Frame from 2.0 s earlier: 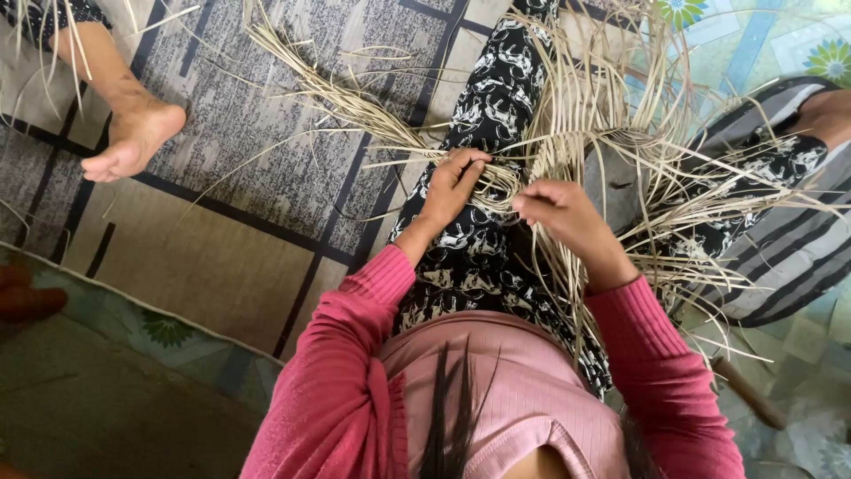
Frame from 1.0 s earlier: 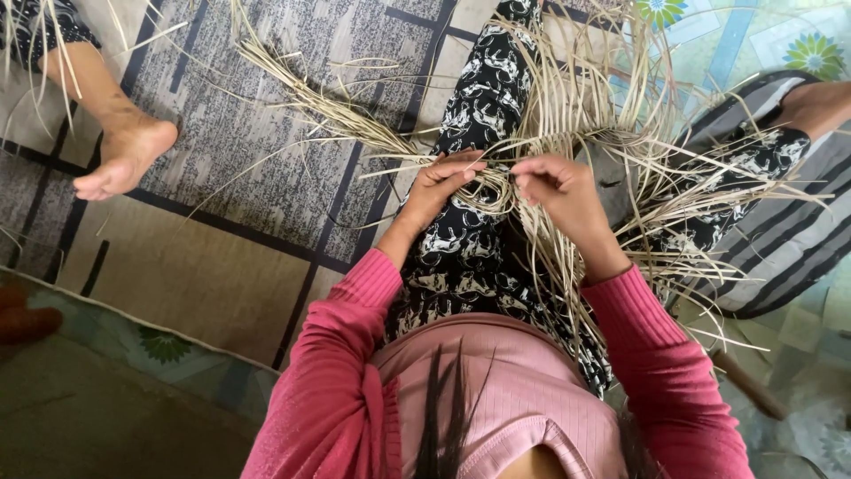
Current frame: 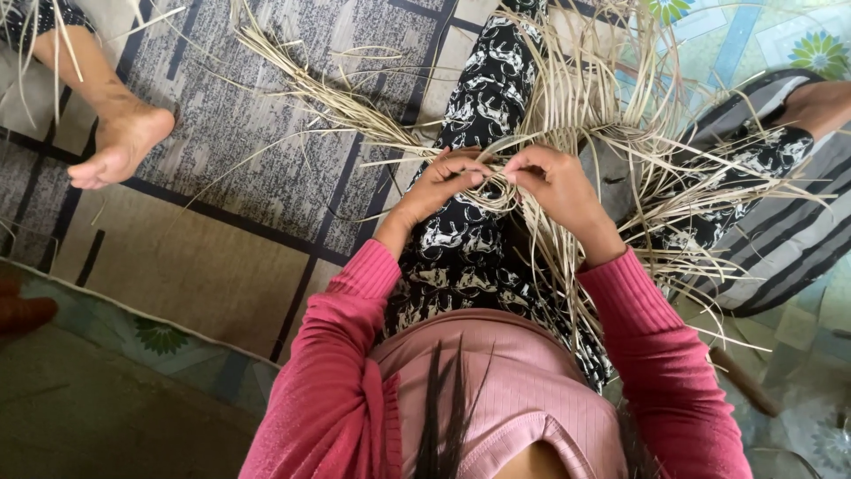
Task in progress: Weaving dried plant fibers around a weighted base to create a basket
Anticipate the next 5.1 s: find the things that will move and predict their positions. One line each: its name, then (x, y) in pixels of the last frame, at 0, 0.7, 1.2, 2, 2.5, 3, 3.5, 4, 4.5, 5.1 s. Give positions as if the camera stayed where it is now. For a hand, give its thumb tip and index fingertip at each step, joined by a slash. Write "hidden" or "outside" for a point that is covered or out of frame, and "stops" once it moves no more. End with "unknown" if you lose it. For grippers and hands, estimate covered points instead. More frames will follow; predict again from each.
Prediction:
tied bundle of dried fibers: (379, 126) (377, 117) (374, 120) (388, 120) (388, 120) (388, 120) (388, 120) (384, 82) (338, 118) (338, 118)
single long dried fiber strand: (497, 170) (491, 194) (523, 220) (579, 266) (647, 221) (606, 245) (617, 199) (677, 288) (576, 256) (539, 269)
left hand: (482, 181)/(489, 176) (478, 166)/(484, 168) (498, 218)/(486, 138) (536, 276)/(534, 283) (403, 185)/(409, 173) (585, 232)/(587, 235) (374, 102)/(382, 102) (474, 185)/(469, 183) (567, 267)/(569, 267) (517, 210)/(519, 220)
right hand: (507, 182)/(506, 176) (504, 209)/(502, 208) (677, 251)/(674, 228) (637, 269)/(623, 270) outside (627, 266)/(621, 263) (845, 319)/(841, 307) (796, 260)/(796, 255) (590, 269)/(584, 269) (564, 299)/(571, 296)

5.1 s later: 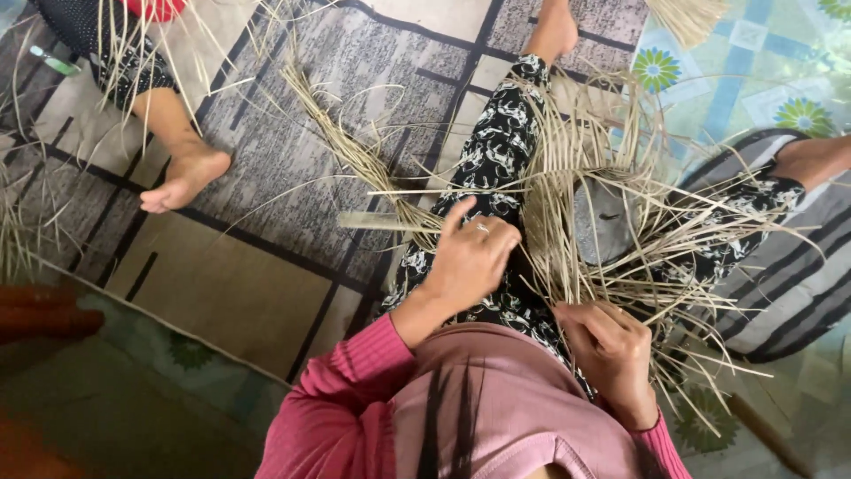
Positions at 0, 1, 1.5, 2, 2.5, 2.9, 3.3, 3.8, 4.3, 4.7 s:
single long dried fiber strand: (535, 286) (640, 200) (662, 227) (668, 203) (543, 274) (580, 247) (526, 235) (529, 184) (543, 173) (545, 164)
left hand: (515, 234)/(516, 243) (611, 248)/(622, 266) (471, 169)/(482, 163) (472, 182)/(481, 181) (534, 264)/(545, 262) (453, 213)/(462, 211) (511, 234)/(503, 246) (470, 174)/(461, 180) (537, 183)/(535, 181) (547, 152)/(533, 179)
right hand: (557, 314)/(563, 310) (650, 249)/(644, 242) outside outside (554, 278)/(544, 280) (702, 304)/(711, 297) (535, 237)/(537, 214) (597, 188)/(597, 186) (561, 173)/(559, 172) (559, 171)/(556, 177)

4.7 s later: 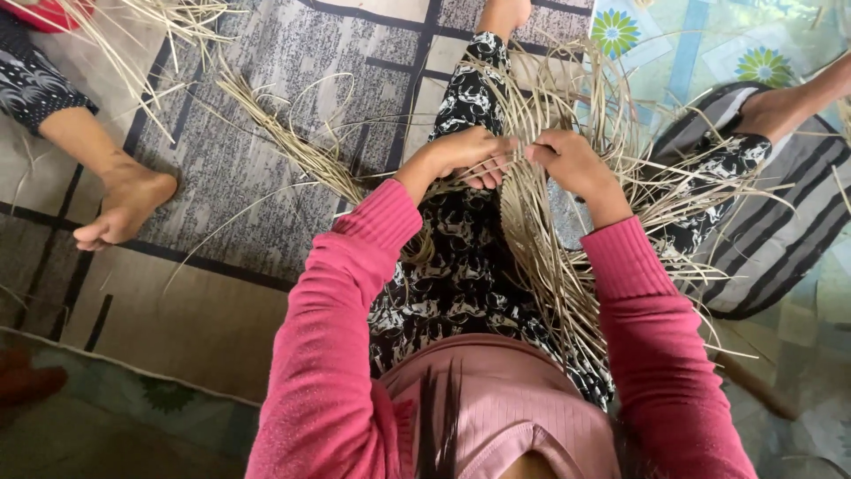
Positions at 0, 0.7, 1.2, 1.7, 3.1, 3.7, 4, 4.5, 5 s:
single long dried fiber strand: (516, 150) (474, 169) (426, 181) (425, 183) (442, 176) (511, 164) (513, 161) (522, 161) (527, 139)
partly woven fiber basket: (558, 210) (558, 209) (559, 208) (563, 210) (562, 215) (564, 215) (565, 213) (564, 212) (572, 200)
left hand: (517, 138)/(505, 167) (442, 182)/(438, 179) (366, 200)/(368, 199) (356, 202)/(357, 202) (323, 199)/(317, 187) (506, 168)/(499, 158) (500, 166)/(494, 166) (521, 162)/(514, 171) (524, 139)/(524, 155)
right hand: (531, 156)/(529, 162) (529, 159)/(528, 152) (536, 158)/(538, 160) (554, 154)/(551, 155) (529, 162)/(532, 155) (526, 165)/(525, 159) (529, 165)/(529, 160) (533, 163)/(534, 159) (540, 146)/(538, 148)

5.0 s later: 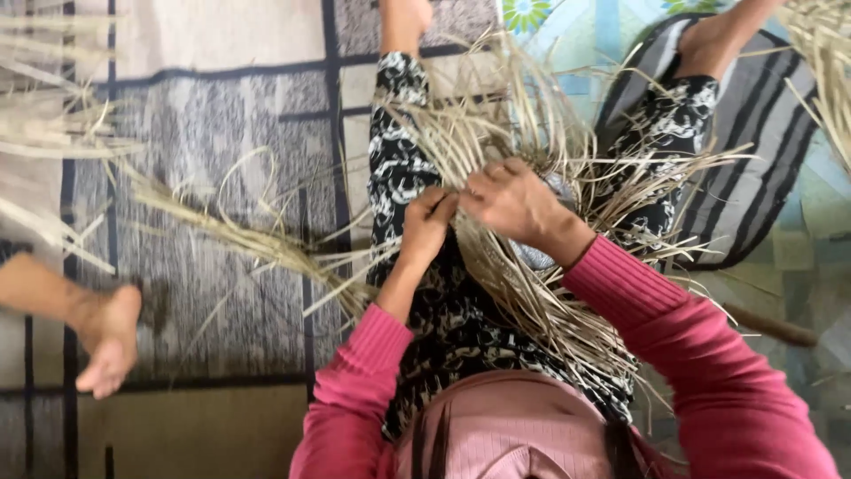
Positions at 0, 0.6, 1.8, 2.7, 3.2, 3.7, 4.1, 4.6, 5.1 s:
single long dried fiber strand: (456, 193) (455, 198) (662, 193) (730, 257) (566, 247) (549, 260) (557, 279) (601, 269) (506, 276)
left hand: (453, 190)/(459, 207) (449, 197)/(451, 207) (469, 242)/(465, 253) (460, 247)/(464, 255) (569, 257)/(561, 257) (514, 283)/(517, 290) (476, 333)/(478, 332) (415, 320)/(420, 315) (504, 278)/(505, 284)
right hand: (471, 198)/(469, 202) (462, 193)/(474, 202) outside outside/(829, 232) (573, 261)/(570, 256) (602, 239)/(580, 241) (649, 244)/(632, 237) (787, 229)/(783, 230) (521, 292)/(509, 276)

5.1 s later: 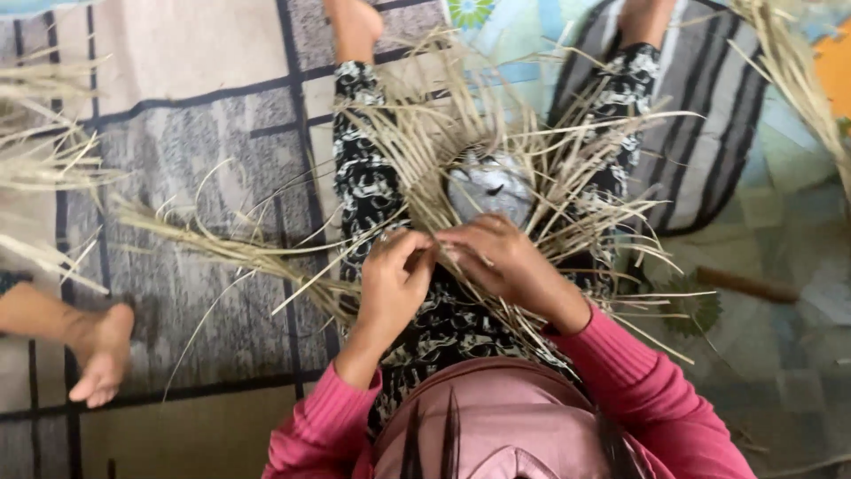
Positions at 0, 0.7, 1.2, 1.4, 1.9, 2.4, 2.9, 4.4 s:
single long dried fiber strand: (436, 242) (417, 173) (414, 172) (413, 173) (346, 209) (353, 216) (376, 203) (362, 216)
left hand: (437, 245)/(436, 250) (412, 183)/(401, 177) (405, 181)/(405, 184) (408, 186)/(408, 186) (269, 259)/(273, 256) (306, 206)/(306, 185) (392, 203)/(392, 201) (326, 256)/(323, 234)
right hand: (450, 255)/(436, 240) (429, 168)/(426, 162) (426, 163)/(426, 159) (423, 162)/(423, 157) (423, 165)/(417, 159) (421, 166)/(418, 162) (417, 171)/(418, 165) (433, 157)/(432, 151)

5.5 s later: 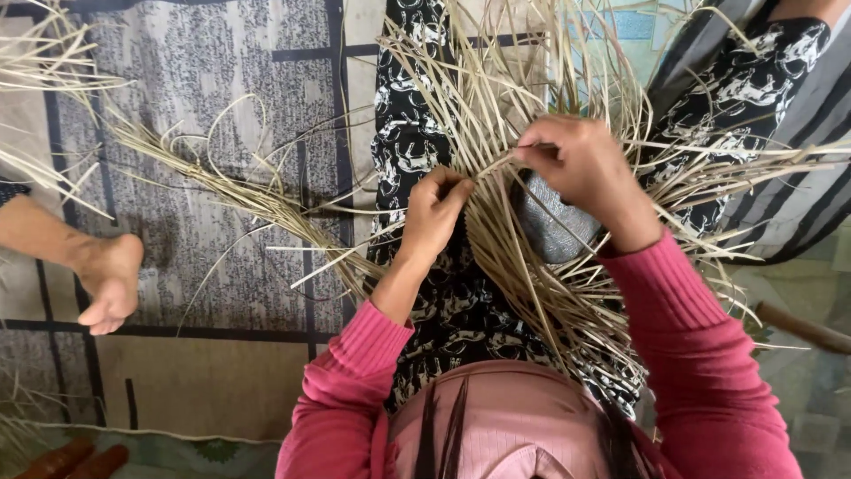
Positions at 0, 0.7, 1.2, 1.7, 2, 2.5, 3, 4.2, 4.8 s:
single long dried fiber strand: (489, 168) (469, 176) (459, 178) (463, 171) (465, 168) (468, 169) hidden hidden hidden
partly woven fiber basket: (548, 220) (531, 202) (524, 198) (529, 197) (536, 189) (544, 192) (547, 201) (543, 208) (542, 205)
left hand: (467, 185)/(470, 191) (462, 182)/(464, 188) (462, 183)/(468, 187) (467, 187)/(470, 183) (466, 180)/(472, 177) (465, 174)/(471, 179) (472, 180)/(473, 182) (482, 183)/(478, 187) (474, 163)/(479, 170)
right hand: (523, 155)/(517, 157) (497, 181)/(500, 174) (474, 184)/(465, 185) (482, 164)/(463, 146) (476, 173)/(465, 164) (472, 192)/(466, 184) (485, 149)/(466, 162) (462, 155)/(465, 154) (486, 160)/(496, 170)

